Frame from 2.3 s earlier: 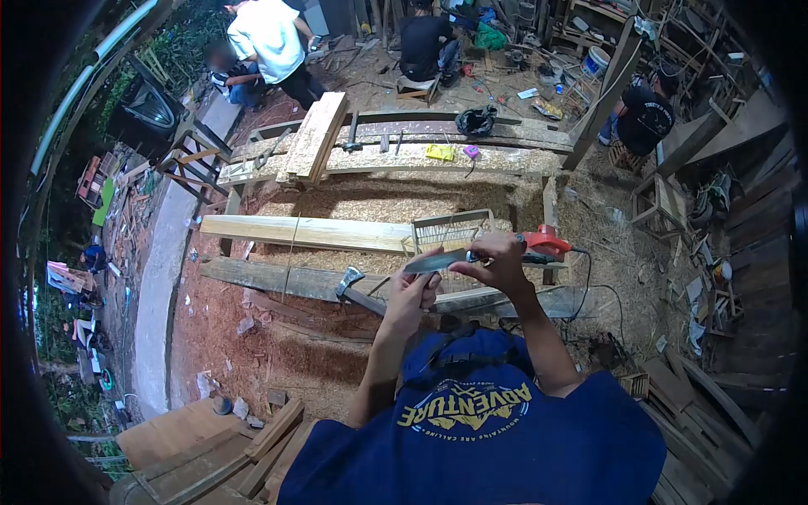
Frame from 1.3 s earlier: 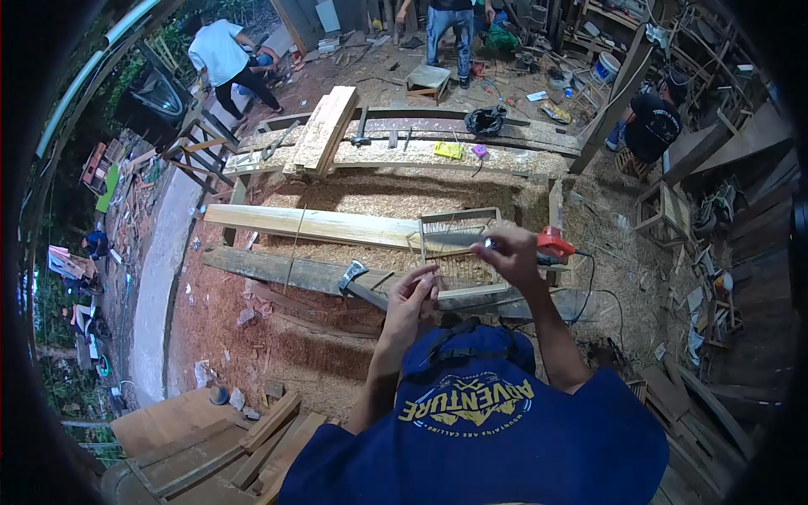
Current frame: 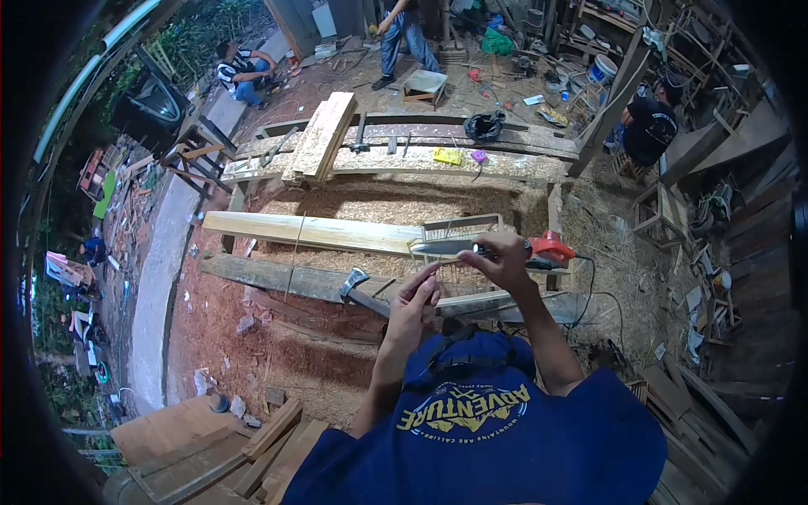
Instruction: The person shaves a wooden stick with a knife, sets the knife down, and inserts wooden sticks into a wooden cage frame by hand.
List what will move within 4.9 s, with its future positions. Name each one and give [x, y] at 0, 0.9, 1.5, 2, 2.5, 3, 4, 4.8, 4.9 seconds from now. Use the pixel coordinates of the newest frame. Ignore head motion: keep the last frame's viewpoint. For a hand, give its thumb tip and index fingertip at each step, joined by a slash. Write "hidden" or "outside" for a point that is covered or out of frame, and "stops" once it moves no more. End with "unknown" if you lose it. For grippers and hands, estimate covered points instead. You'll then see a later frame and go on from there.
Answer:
steel knife with dark handle: [454, 247] [437, 282] [437, 284] [444, 269] [451, 260] [473, 250] [474, 233] [438, 279] [443, 266]
thin wooden stick: [449, 261] [451, 280] [448, 290] [437, 281] [444, 270] [449, 263] [458, 272] [448, 271] [445, 272]
left hand: [431, 281]/[437, 263] [438, 284]/[447, 283] [438, 288]/[440, 272] [423, 284]/[429, 289] [429, 275]/[436, 269] [425, 284]/[429, 270] [433, 294]/[440, 278] [432, 288]/[437, 271] [429, 286]/[435, 280]
right hand: [458, 261]/[474, 252] [446, 290]/[463, 274] [445, 294]/[464, 278] [449, 280]/[475, 267] [458, 267]/[481, 258] [477, 261]/[494, 256] [479, 241]/[496, 244] [446, 288]/[463, 279] [449, 276]/[466, 270]

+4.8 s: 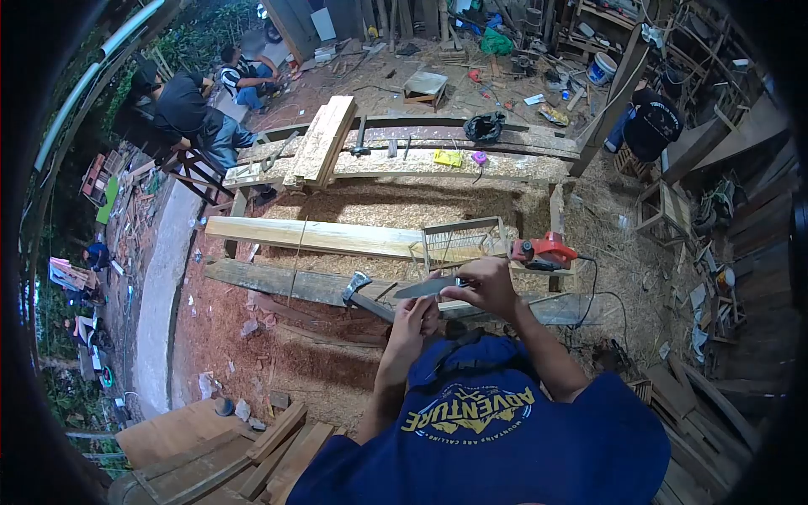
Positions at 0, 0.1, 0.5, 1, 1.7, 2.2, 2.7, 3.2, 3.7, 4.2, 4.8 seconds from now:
steel knife with dark handle: [437, 285] [442, 272] [428, 273] [420, 285] [440, 259] [429, 269] [441, 259] [434, 279] [441, 274] [435, 281] [478, 219]
thin wooden stick: [447, 276] [443, 278] [430, 281] [433, 269] [435, 269] [436, 275] [438, 268] [442, 284] [444, 283] [445, 267] [459, 262]
left hand: [431, 294]/[436, 277] [427, 292]/[434, 286] [415, 296]/[415, 302] [414, 292]/[421, 274] [417, 281]/[425, 264] [423, 274]/[430, 276] [424, 280]/[430, 288] [428, 289]/[435, 275] [428, 292]/[438, 277] [424, 289]/[429, 267] [428, 287]/[439, 269]
right hand: [444, 294]/[462, 284] [447, 281]/[465, 275] [435, 284]/[448, 275] [427, 293]/[446, 279] [447, 269]/[467, 259] [437, 276]/[456, 263] [445, 275]/[468, 264] [442, 292]/[460, 275] [447, 284]/[464, 269] [441, 293]/[459, 275] [478, 229]/[491, 232]

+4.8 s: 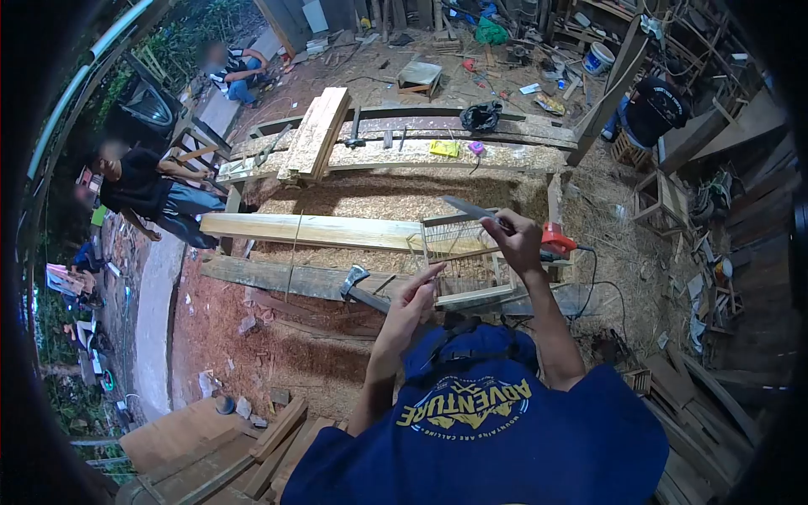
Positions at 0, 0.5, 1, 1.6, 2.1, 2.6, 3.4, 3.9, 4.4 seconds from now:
steel knife with dark handle: [480, 212] [455, 239] [377, 245] [314, 271] [272, 286] [261, 307] [285, 275] [279, 275] [267, 270]
thin wooden stick: [462, 256] [430, 241] [335, 242] [263, 246] [268, 238] [267, 258] [285, 277] [288, 277] [272, 272]
left hand: [431, 283]/[441, 264] [397, 244]/[398, 227] [343, 259]/[348, 248] [278, 278]/[287, 276] [267, 291]/[273, 283] [259, 310]/[265, 298] [263, 314]/[271, 307] [266, 317]/[275, 302] [263, 305]/[272, 292]
right hand: [481, 222]/[494, 225] [445, 250]/[443, 257] [362, 262]/[361, 272] [307, 289]/[309, 294] [272, 296]/[282, 283] [265, 316]/[268, 296] [286, 286]/[294, 269] [282, 285]/[288, 268] [264, 280]/[274, 274]

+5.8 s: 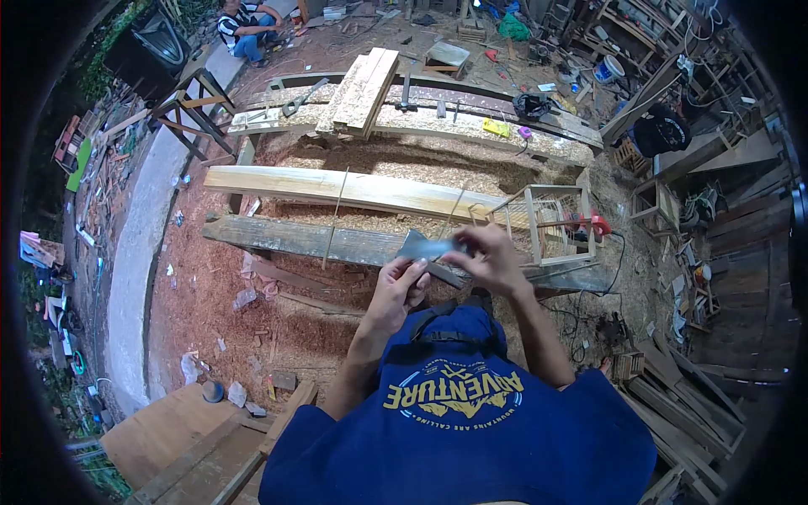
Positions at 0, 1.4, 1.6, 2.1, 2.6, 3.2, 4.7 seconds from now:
steel knife with dark handle: [437, 249] [441, 242] [430, 251] [435, 258] [438, 253] [428, 259] [610, 256]
thin wooden stick: [447, 223] [431, 201] [442, 201] [457, 213] [457, 217] [452, 222] [603, 251]
left hand: [423, 262]/[433, 249] [416, 245]/[424, 236] [424, 248]/[427, 234] [429, 258]/[437, 243] [435, 258]/[442, 249] [428, 261]/[435, 251] [600, 263]/[600, 256]
right hand: [445, 260]/[455, 241] [445, 253]/[453, 237] [437, 263]/[445, 243] [441, 268]/[449, 248] [451, 266]/[460, 245] [440, 265]/[450, 243] [610, 264]/[618, 267]

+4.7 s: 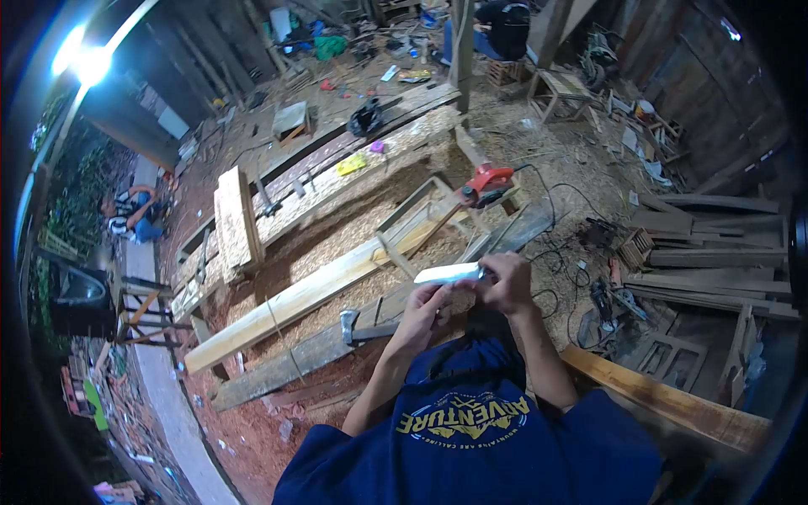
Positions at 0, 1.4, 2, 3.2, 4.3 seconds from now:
steel knife with dark handle: [457, 273] [576, 177] [582, 190] stops
thin wooden stick: [452, 268] [572, 177] [579, 186] stops
left hand: [450, 288]/[455, 271] [565, 185]/[563, 177] [571, 201]/[574, 197] [574, 197]/[575, 202] [569, 197]/[570, 202]
right hand: [458, 286]/[481, 270] [578, 184]/[590, 182] [585, 201]/[591, 191] stops

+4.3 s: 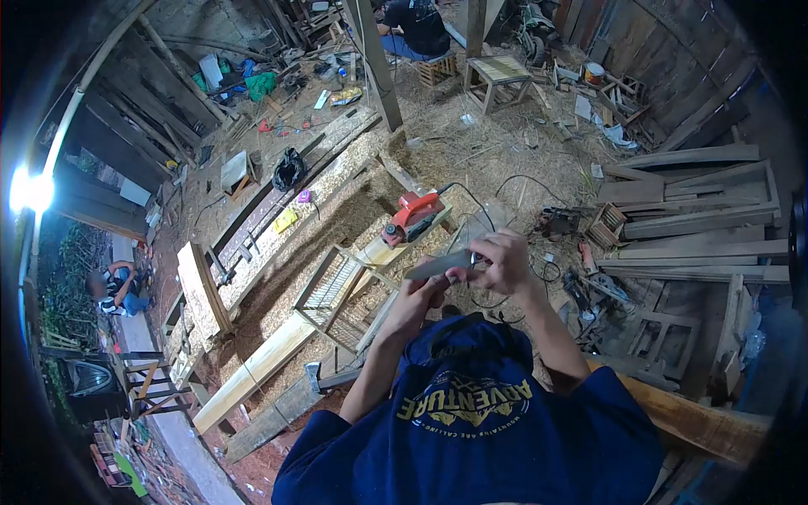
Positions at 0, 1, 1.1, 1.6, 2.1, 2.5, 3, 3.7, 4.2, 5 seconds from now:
steel knife with dark handle: [448, 264] [452, 249] [433, 279] [438, 270] [444, 240] [443, 243] [428, 275] [451, 255] [443, 256] [452, 239]
right hand: [453, 276]/[476, 253] [454, 264]/[480, 245] [440, 284]/[466, 262] [445, 284]/[461, 258] [450, 251]/[444, 238] [456, 252]/[446, 242] [434, 289]/[454, 269] [450, 272]/[474, 255] [447, 270]/[473, 254] [455, 251]/[478, 250]

